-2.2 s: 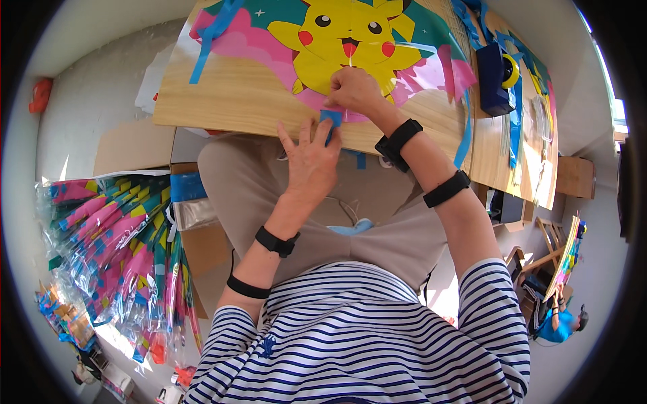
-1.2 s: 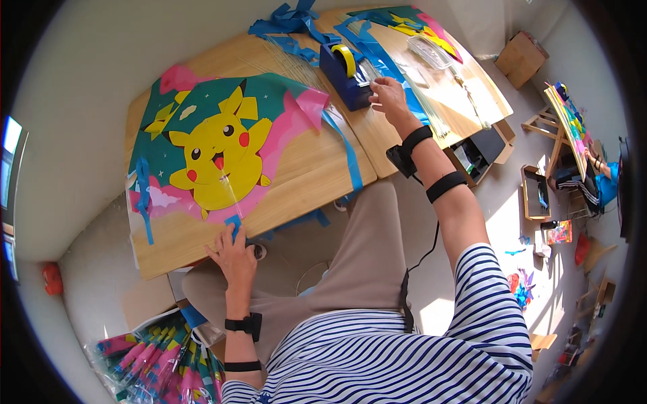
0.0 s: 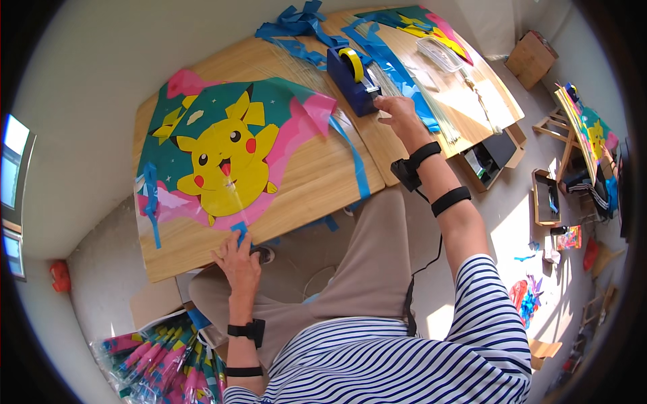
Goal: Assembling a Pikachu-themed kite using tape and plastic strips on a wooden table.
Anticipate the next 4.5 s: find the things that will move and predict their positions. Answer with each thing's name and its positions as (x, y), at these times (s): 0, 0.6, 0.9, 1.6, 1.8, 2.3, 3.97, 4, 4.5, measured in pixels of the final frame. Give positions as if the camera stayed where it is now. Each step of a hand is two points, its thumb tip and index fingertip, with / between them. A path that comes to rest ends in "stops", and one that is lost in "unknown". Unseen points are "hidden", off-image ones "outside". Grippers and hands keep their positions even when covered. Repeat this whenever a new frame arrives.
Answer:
piece of clear tape: (374, 93) (375, 103) (377, 102) (309, 139) (260, 185) (235, 209) hidden hidden hidden
right hand: (378, 96)/(377, 97) (380, 103)/(379, 106) (377, 103)/(378, 105) (307, 135)/(311, 139) (264, 185)/(267, 183) (244, 209)/(246, 208) (246, 205)/(245, 203) (246, 204)/(245, 202) (248, 210)/(248, 202)

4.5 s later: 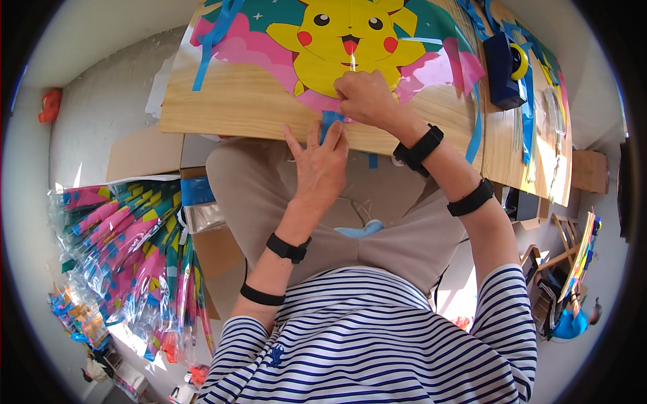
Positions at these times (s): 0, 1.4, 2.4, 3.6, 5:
left hand: (337, 157)/(341, 131) (332, 122)/(321, 112) (325, 104)/(303, 71) (334, 129)/(345, 110) (335, 142)/(342, 128)
right hand: (342, 103)/(348, 96) (370, 123)/(382, 88) (371, 128)/(384, 95) (349, 125)/(349, 90) (351, 124)/(348, 94)

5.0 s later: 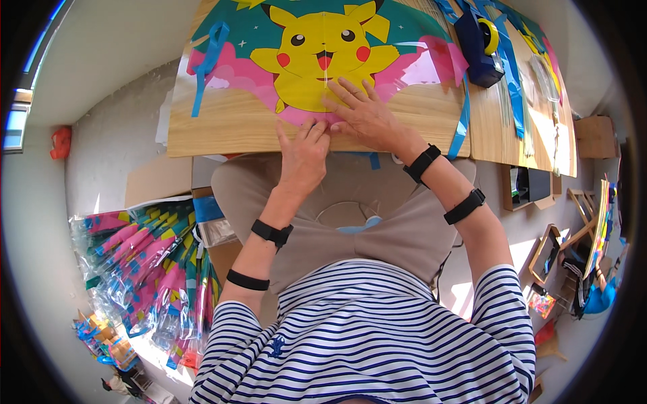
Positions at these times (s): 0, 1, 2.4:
Pikachu kite sheet: (325, 50) (327, 51) (342, 40)
left hand: (321, 147)/(326, 133) (324, 147)/(329, 131) (330, 157)/(328, 140)
right hand: (333, 128)/(326, 101) (339, 130)/(334, 102) (515, 135)/(513, 128)

